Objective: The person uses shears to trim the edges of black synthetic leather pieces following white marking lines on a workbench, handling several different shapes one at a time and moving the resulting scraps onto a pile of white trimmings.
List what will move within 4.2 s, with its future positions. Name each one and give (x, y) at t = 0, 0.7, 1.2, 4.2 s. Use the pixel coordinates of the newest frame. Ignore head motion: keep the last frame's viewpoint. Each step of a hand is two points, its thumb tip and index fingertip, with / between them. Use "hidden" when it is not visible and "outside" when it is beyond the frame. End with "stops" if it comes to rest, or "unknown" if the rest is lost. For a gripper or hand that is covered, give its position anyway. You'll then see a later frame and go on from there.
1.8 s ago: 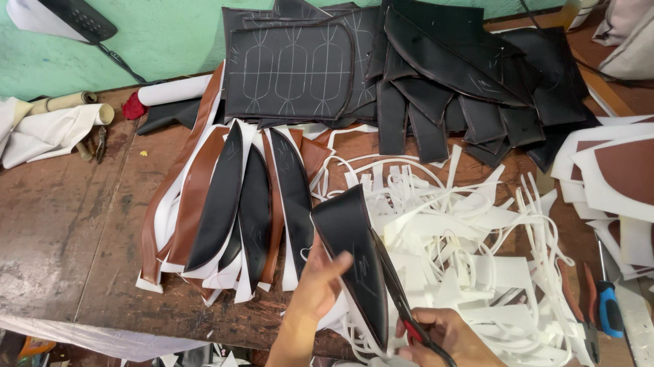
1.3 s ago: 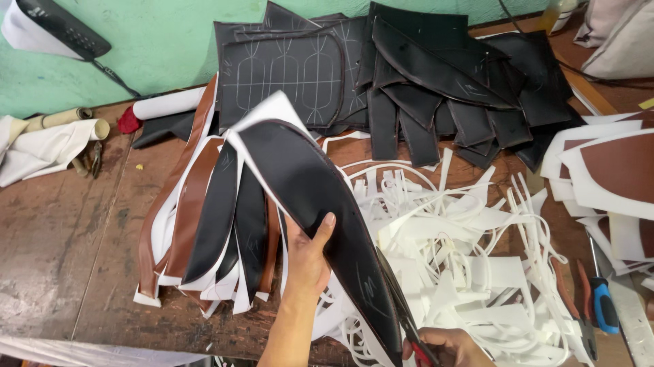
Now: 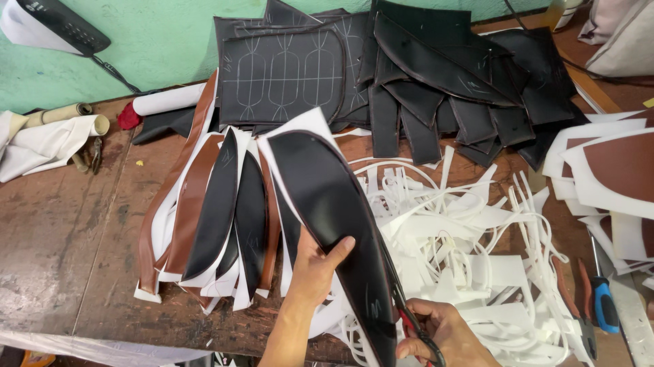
red and black handled shears: (406, 314) (401, 284) (400, 284) hidden
wide curved black leather piece with white backing: (335, 224) (357, 237) (356, 233) (394, 264)
left hand: (351, 243)/(332, 209) (363, 283)/(353, 232) (361, 236)/(336, 180) (356, 268)/(366, 255)
right hand: (398, 350)/(392, 325) (392, 321)/(393, 308) (395, 337)/(386, 297) unknown

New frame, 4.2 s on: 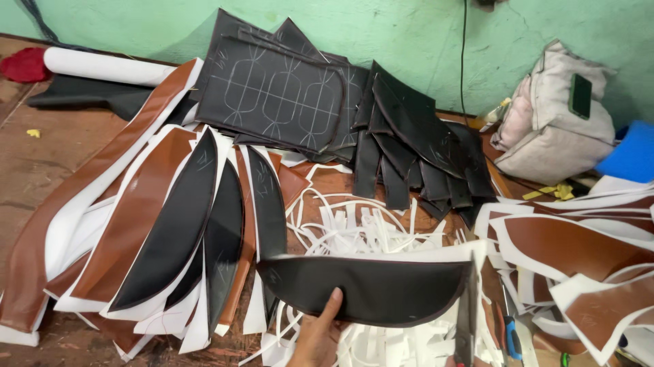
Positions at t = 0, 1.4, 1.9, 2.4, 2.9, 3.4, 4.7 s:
red and black handled shears: hidden outside (378, 360) (374, 349) (382, 349) (389, 348) (387, 323)
wide curved black leather piece with white backing: (368, 290) (302, 203) (308, 211) (311, 230) (323, 250) (333, 267) (351, 287)
left hand: (334, 291)/(335, 280) (300, 206)/(305, 174) (307, 219)/(310, 183) (310, 232)/(309, 189) (321, 253)/(320, 213) (327, 262)/(322, 211) (352, 286)/(334, 229)

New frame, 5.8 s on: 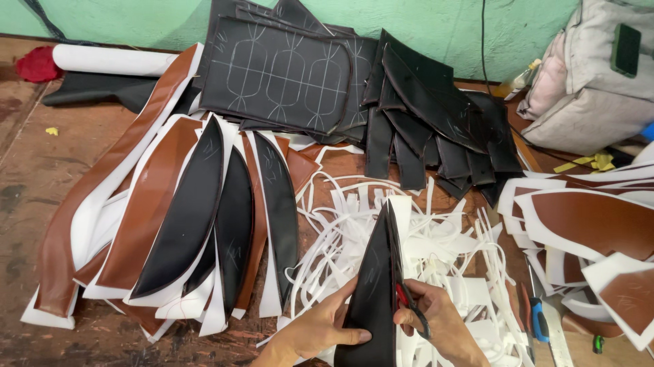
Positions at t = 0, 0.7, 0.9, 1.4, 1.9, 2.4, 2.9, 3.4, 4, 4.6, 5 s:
red and black handled shears: (403, 285) (401, 282) (398, 282) (474, 170) (499, 172) (384, 300) (378, 326) (375, 339) (378, 330) stops
wide curved black leather piece with white backing: (374, 301) (370, 299) (360, 296) (428, 238) (451, 130) stops
narrow curved black leather piece with white lettering: (279, 209) (279, 209) (279, 209) (279, 209) (279, 209) (293, 182) (312, 200) (305, 201) (299, 199) (317, 210) (327, 222)
left hand: (366, 332)/(362, 283) (363, 331)/(364, 281) (360, 314)/(356, 260) (290, 231)/(283, 216) (290, 250)/(265, 233) (279, 184)/(265, 160) (319, 211)/(285, 166) (312, 214)/(273, 176) (310, 215)/(273, 176) (325, 226)/(300, 182) (333, 237)/(318, 193)
right hand: (393, 313)/(394, 304) (393, 304)/(394, 299) (389, 308)/(386, 290) (444, 199)/(446, 189) (472, 188)/(480, 185) (377, 332)/(377, 305) outside/(365, 332) outside/(360, 351) outside/(364, 348) outside/(364, 352) (376, 363)/(366, 346)

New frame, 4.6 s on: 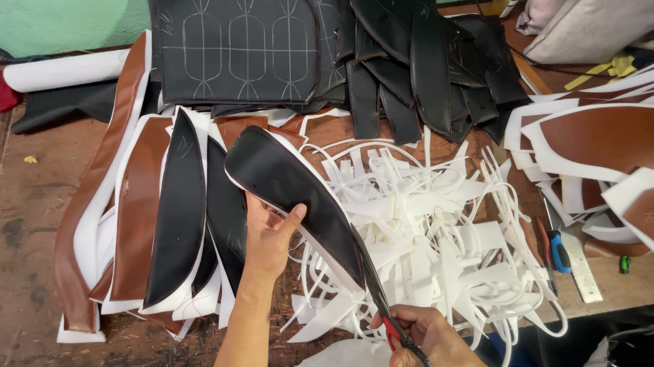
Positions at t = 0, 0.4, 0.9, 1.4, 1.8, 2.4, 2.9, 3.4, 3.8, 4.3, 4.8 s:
red and black handled shears: (382, 306) (383, 305) (380, 295) (381, 288) (395, 306) (394, 307) (395, 292) (389, 282) (390, 272) (395, 268) (401, 269)
narrow curved black leather piece with white lettering: (294, 194) (308, 205) (315, 212) (327, 233) (319, 215) (322, 203) (337, 211) (345, 218) (355, 214) (363, 222) (365, 232)
left hand: (306, 210)/(271, 165) (317, 220)/(293, 173) (327, 235)/(307, 185) (335, 256)/(322, 206) (308, 196)/(285, 156) (327, 202)/(293, 153) (344, 216)/(327, 165) (351, 234)/(345, 179) (357, 248)/(357, 193) (362, 259)/(366, 200) (353, 283)/(370, 227)
right hand: (385, 348)/(375, 325) (385, 338)/(376, 317) (389, 343)/(374, 314) (389, 321)/(381, 296) (400, 343)/(394, 313) (395, 348)/(397, 311) (383, 339)/(377, 298) (380, 326)/(376, 296) (390, 312)/(377, 282) (400, 312)/(376, 275) (402, 305)/(387, 277)

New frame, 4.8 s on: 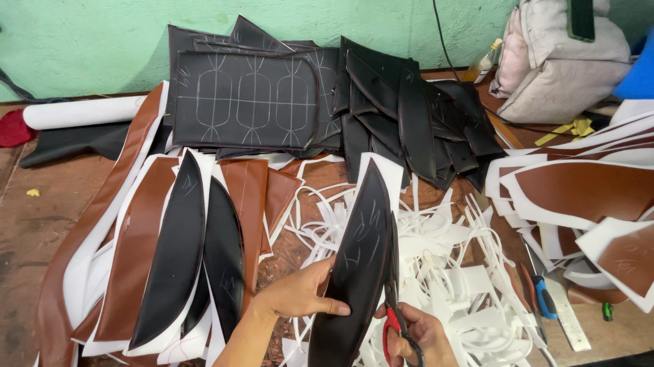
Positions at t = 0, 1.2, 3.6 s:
red and black handled shears: (392, 304) (408, 297) (415, 333)
narrow curved black leather piece with white lettering: (358, 265) (355, 299) (303, 216)
left hand: (347, 316)/(363, 262) (324, 352)/(350, 309) (308, 219)/(299, 196)
right hand: (394, 338)/(379, 314) (405, 337)/(397, 308) outside/(410, 360)

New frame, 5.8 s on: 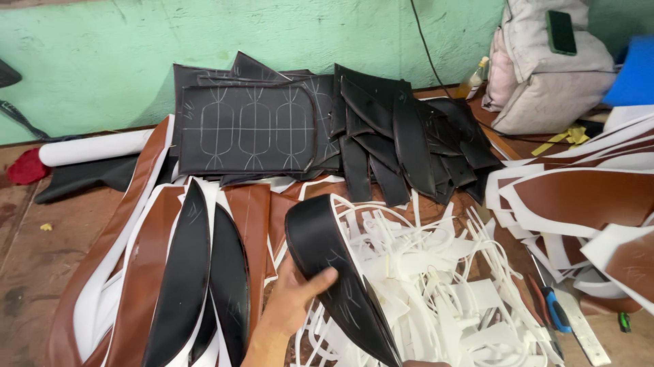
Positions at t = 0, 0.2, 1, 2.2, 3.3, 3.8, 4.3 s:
red and black handled shears: hidden hidden outside (402, 360) (398, 349) (387, 325) (393, 311)
narrow curved black leather piece with white lettering: (335, 270) (333, 287) (331, 263) (327, 276) (335, 274) (349, 284) (366, 296)
left hand: (326, 266)/(321, 240) (299, 240)/(303, 222) (329, 257)/(302, 219) (308, 251)/(284, 225) (322, 256)/(299, 228) (342, 273)/(327, 240) (366, 298)/(354, 261)

